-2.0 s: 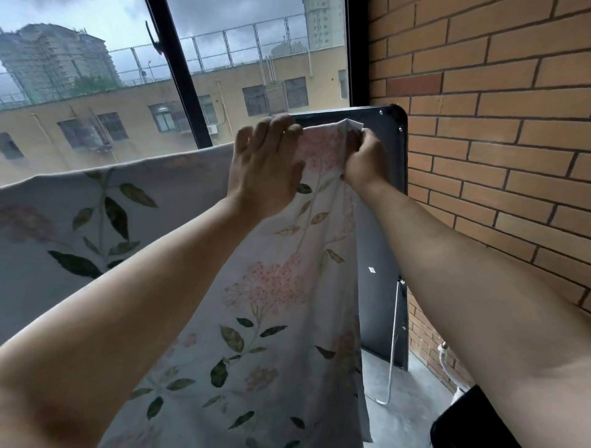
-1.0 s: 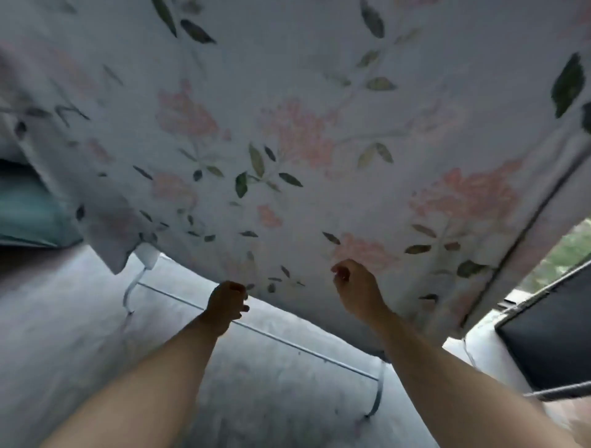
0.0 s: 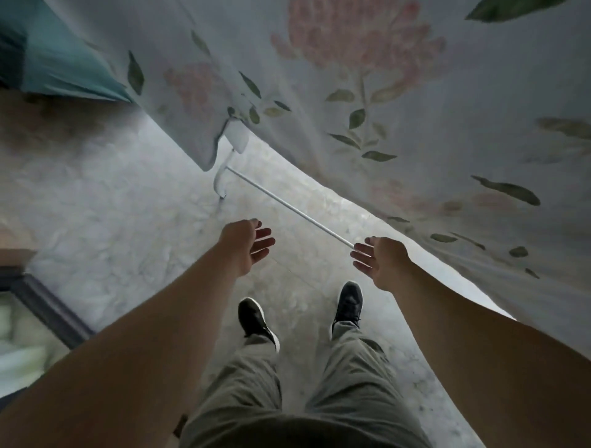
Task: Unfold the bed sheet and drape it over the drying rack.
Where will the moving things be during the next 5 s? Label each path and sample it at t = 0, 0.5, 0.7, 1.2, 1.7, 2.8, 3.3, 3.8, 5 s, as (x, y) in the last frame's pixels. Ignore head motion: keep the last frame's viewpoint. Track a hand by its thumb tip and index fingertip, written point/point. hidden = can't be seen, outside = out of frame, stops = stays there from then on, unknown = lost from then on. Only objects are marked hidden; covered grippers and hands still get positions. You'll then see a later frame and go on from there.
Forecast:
white floral bed sheet: (388, 111) (388, 111) (388, 111) (279, 125) (316, 135) (327, 132) (326, 123) (368, 149) (518, 215)
left hand: (256, 223)/(265, 225) (208, 182)/(212, 188) (214, 160)/(220, 167) (246, 121)/(261, 121) (260, 115)/(265, 117) (272, 125)/(269, 130) (274, 129)/(283, 132) (321, 163)/(333, 163) (417, 219)/(427, 213)
right hand: (371, 244)/(362, 244) (298, 209)/(290, 208) (287, 193)/(282, 197) (319, 160)/(319, 156) (337, 170)/(335, 162) (341, 173)/(332, 174) (337, 174)/(333, 171) (353, 198)/(358, 190) (471, 259)/(481, 254)

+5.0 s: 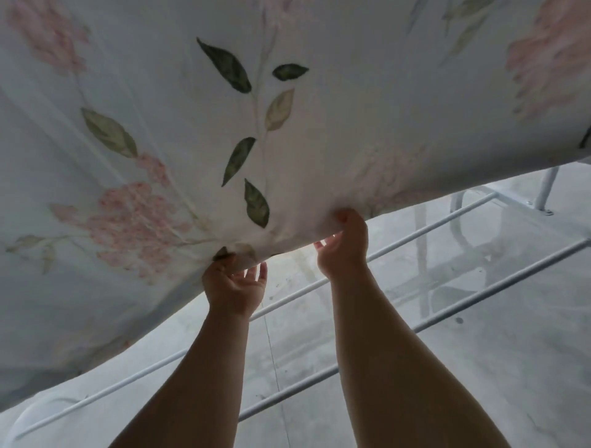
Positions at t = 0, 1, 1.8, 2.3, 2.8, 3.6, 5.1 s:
white floral bed sheet: (268, 134) (292, 126) (306, 140) (358, 97) (414, 71) (443, 50) (380, 42)
left hand: (233, 258)/(238, 243) (307, 232)/(308, 226) (342, 202)/(343, 207) (322, 197)/(328, 196) (391, 183)/(397, 200) (430, 151)/(426, 159) (439, 197)/(433, 200)
right hand: (330, 219)/(330, 207) (391, 199)/(384, 203) (467, 170)/(448, 176) (497, 141)/(475, 156) (506, 137)/(470, 139) outside/(543, 158) (565, 173)/(540, 181)

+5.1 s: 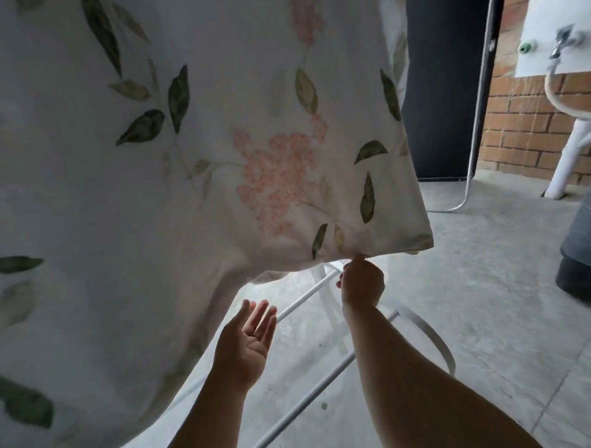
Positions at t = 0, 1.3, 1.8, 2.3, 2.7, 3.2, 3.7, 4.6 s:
white floral bed sheet: (185, 166) outside outside outside outside outside outside outside
left hand: (256, 302)/(261, 300) outside outside outside outside outside outside outside
right hand: (356, 264)/(343, 271) outside outside outside outside outside outside outside

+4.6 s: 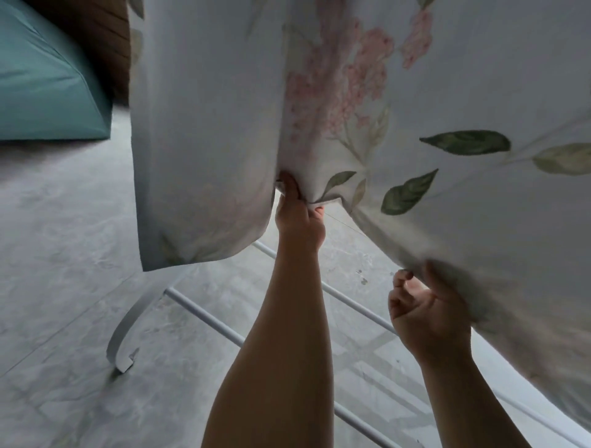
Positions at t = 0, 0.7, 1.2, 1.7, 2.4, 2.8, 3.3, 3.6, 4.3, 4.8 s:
white floral bed sheet: (379, 139) (361, 142) (380, 147) (374, 142) (350, 128) (341, 120) (364, 132) (427, 137) (427, 137) outside
left hand: (294, 171)/(296, 175) (265, 155)/(273, 155) (279, 168)/(271, 162) (278, 190)/(272, 178) (221, 161)/(238, 145) (208, 168)/(219, 171) (236, 183)/(231, 179) (372, 292)/(367, 281) outside outside
right hand: (419, 263)/(414, 257) (435, 256)/(452, 260) (435, 258)/(451, 257) (342, 214)/(333, 213) (360, 208)/(368, 203) (376, 207)/(385, 203) (372, 215)/(374, 212) (407, 293)/(381, 288) outside outside

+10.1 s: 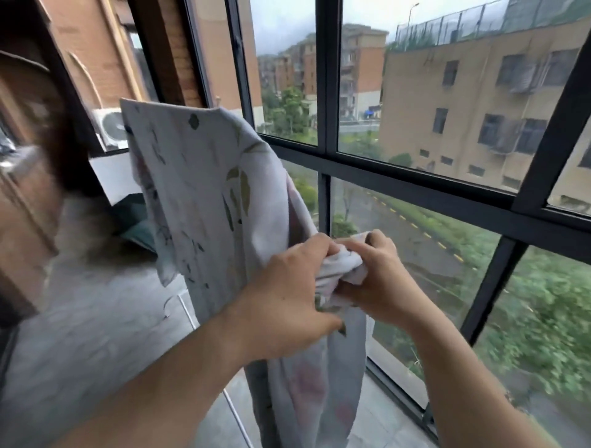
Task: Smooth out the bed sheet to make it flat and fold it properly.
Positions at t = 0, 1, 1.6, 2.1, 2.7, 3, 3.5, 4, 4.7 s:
white floral bed sheet: (245, 240) (272, 262) (266, 249) (265, 241) (255, 229) (252, 224) (253, 212) (243, 208) (226, 204)
left hand: (347, 314)/(346, 263) (263, 237)/(281, 175) (294, 178)/(282, 189) (277, 162)/(265, 166) (227, 144)/(245, 128) (240, 174)/(240, 125) (236, 101)/(245, 89) (219, 79)/(229, 84) (186, 86)/(193, 120)
right hand: (330, 286)/(328, 242) (326, 209)/(333, 196) (313, 187)/(297, 156) (310, 163)/(291, 143) (274, 116)/(258, 103) (269, 152)/(247, 118) (266, 98)/(243, 74) (247, 95)/(229, 88) (216, 101)/(212, 115)

